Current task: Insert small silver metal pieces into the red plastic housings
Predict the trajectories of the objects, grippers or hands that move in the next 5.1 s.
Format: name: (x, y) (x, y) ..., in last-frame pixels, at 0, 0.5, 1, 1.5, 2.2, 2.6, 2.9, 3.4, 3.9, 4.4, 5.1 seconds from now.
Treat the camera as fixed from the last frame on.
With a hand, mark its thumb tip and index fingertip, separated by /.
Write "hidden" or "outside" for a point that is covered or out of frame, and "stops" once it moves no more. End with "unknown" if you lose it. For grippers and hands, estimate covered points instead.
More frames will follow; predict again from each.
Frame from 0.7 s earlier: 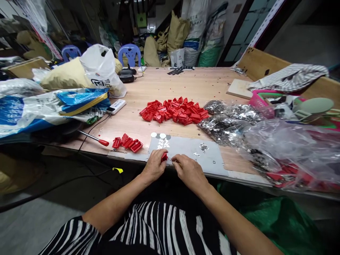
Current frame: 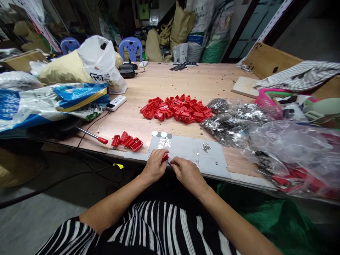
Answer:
red plastic housing: (165, 157) (164, 159) (164, 158) (164, 158) (161, 158) (166, 163) (167, 165) (166, 162) (165, 163) (161, 160) (144, 145)
small yellow-handled screwdriver: (172, 164) (171, 162) (171, 164) (174, 163) (179, 162) hidden hidden hidden hidden (171, 159) hidden
left hand: (163, 162)/(170, 153) (165, 163)/(170, 152) (166, 165)/(170, 152) (165, 164)/(170, 152) (169, 164)/(166, 153) (162, 155)/(168, 159) (164, 156)/(171, 161) (163, 154)/(168, 159) (161, 154)/(168, 159) (158, 155)/(162, 156) (144, 147)/(149, 145)
right hand: (174, 164)/(171, 165) (172, 162)/(169, 163) (173, 163)/(170, 164) (171, 163)/(169, 164) (180, 162)/(174, 158) (173, 168)/(167, 157) (176, 163)/(169, 160) (174, 163)/(167, 157) (173, 157)/(167, 158) (165, 161)/(163, 152) (185, 119)/(186, 114)

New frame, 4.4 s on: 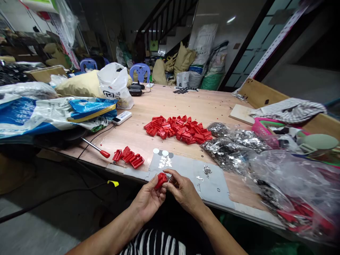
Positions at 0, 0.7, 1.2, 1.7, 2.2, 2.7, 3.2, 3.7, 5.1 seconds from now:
red plastic housing: (161, 181) (144, 161) stops
red plastic housing: hidden hidden (182, 146) (170, 188) (170, 186) (170, 185) (171, 190) (173, 195) (174, 200)
small yellow-handled screwdriver: (171, 180) hidden hidden (181, 182) (209, 180) (203, 182) (186, 185) stops
left hand: (158, 175)/(162, 176) (144, 164)/(149, 162) (152, 167)/(157, 164) (173, 188)/(171, 185) (167, 183)/(170, 181) (167, 181)/(170, 181) (168, 182)/(172, 185) (170, 184)/(174, 190) (177, 189)/(179, 185)
right hand: (165, 182)/(163, 172) (186, 139)/(187, 134) (186, 147)/(187, 145) (174, 183)/(174, 184) (205, 180)/(204, 179) (194, 180)/(193, 182) (180, 184)/(176, 184) (183, 188)/(177, 188) (179, 190)/(180, 189)

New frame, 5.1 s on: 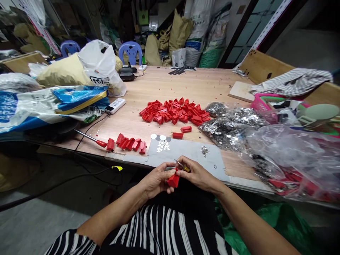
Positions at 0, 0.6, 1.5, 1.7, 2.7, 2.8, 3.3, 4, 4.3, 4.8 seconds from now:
red plastic housing: (173, 180) (173, 171) (160, 163) stops
small yellow-handled screwdriver: (183, 167) (187, 167) (173, 147) (173, 147) (175, 164) (175, 164) (178, 162) (174, 166) (174, 165) (169, 163)
left hand: (175, 170)/(177, 166) (171, 175)/(177, 166) (161, 168)/(159, 159) (160, 165)/(159, 156) (160, 159)/(162, 150) (161, 159)/(163, 149) (165, 164)/(165, 153) (165, 165)/(168, 154) (165, 165)/(167, 155) (164, 165)/(165, 157)
right hand: (177, 171)/(178, 169) (178, 169)/(177, 164) (170, 149)/(170, 148) (170, 149)/(170, 149) (170, 165)/(168, 167) (170, 166)/(166, 167) (176, 163)/(170, 158) (173, 165)/(169, 165) (173, 165)/(169, 165) (171, 164)/(167, 163)

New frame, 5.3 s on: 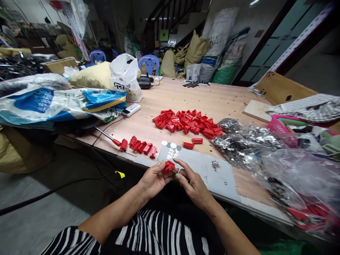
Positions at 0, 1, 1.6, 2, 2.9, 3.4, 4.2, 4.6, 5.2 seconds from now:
red plastic housing: (168, 167) (133, 148) (136, 153) (136, 152) (136, 152) (136, 152) hidden hidden hidden
bunch of red plastic housings: (144, 148) (144, 148) (144, 148) (144, 148) (144, 148) (144, 148) (145, 148) (145, 152) (171, 195)
small yellow-handled screwdriver: (179, 170) (173, 168) (185, 200) (186, 193) (188, 214) hidden hidden hidden (181, 201)
green plastic bag: hidden hidden hidden hidden (168, 209) (167, 204) (165, 202) stops
left hand: (166, 162)/(170, 163) (138, 151)/(138, 150) (140, 153)/(138, 151) (152, 184)/(154, 179) (156, 210)/(153, 213) (151, 207)/(154, 209) (143, 156)/(139, 141) (144, 155)/(142, 147) (170, 204)/(169, 192)
right hand: (177, 173)/(173, 160) (174, 167)/(172, 169) (181, 199)/(183, 190) (183, 193)/(185, 187) (186, 215)/(185, 219) (181, 205)/(184, 208) (149, 162)/(144, 137) (146, 159)/(144, 144) (174, 203)/(172, 190)

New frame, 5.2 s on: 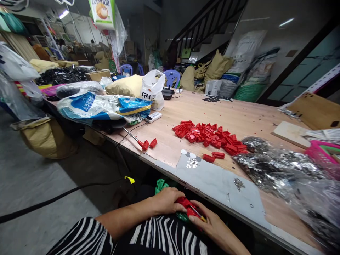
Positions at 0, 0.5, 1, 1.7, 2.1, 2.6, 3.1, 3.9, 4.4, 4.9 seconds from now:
red plastic housing: (208, 158) (208, 158) (208, 158) (208, 158) (208, 158) (208, 158) (208, 158) (208, 158) (204, 164) (191, 178)
pair of red plastic housings: (149, 145) (150, 144) (154, 144) (170, 160) (191, 207) hidden hidden hidden hidden hidden
small yellow-handled screwdriver: (200, 215) (203, 211) (211, 222) (212, 226) (210, 232) (210, 232) (212, 233) (224, 178) (211, 167) (242, 188)
green plastic bag: (178, 211) (178, 211) (178, 211) (178, 211) (178, 211) (187, 218) (188, 219) (196, 217) (192, 216) (192, 216)
left hand: (189, 215)/(186, 202) (158, 150)/(157, 143) (158, 149)/(157, 142) (169, 166)/(174, 158) (188, 211)/(199, 208) (189, 214)/(194, 206) (191, 214)/(196, 208) (195, 208)/(202, 204) (197, 180)/(193, 172) (197, 182)/(191, 174)
right hand: (192, 215)/(189, 201) (202, 204)/(197, 206) (201, 215)/(197, 213) (203, 221)/(198, 217) (199, 229)/(198, 233) (199, 230)/(197, 231) (202, 232)/(199, 229) (217, 179)/(213, 175) (206, 168)/(205, 167) (235, 185)/(232, 184)

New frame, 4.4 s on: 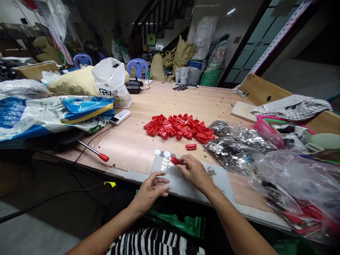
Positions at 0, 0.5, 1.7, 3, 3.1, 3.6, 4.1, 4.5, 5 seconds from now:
red plastic housing: (176, 161) (164, 183) (167, 193) (169, 193) (169, 194) (168, 198) (169, 204) (174, 213) (165, 201)
small yellow-handled screwdriver: (184, 163) (212, 177) hidden (200, 194) (195, 195) (183, 198) (188, 199) (188, 205) (179, 199)
left hand: (169, 186)/(166, 174) (170, 187)/(164, 177) (173, 200)/(168, 189) (174, 200)/(170, 185) (174, 201)/(172, 186) (173, 203)/(175, 191) (176, 210)/(177, 197) (180, 218)/(183, 205) (170, 211)/(165, 196)
right hand: (179, 165)/(178, 163) (206, 176)/(204, 174) (216, 174)/(212, 169) (192, 191)/(192, 190) (185, 193)/(183, 191) (177, 198)/(172, 197) (178, 200)/(180, 197) (179, 207)/(182, 201) (172, 203)/(172, 196)

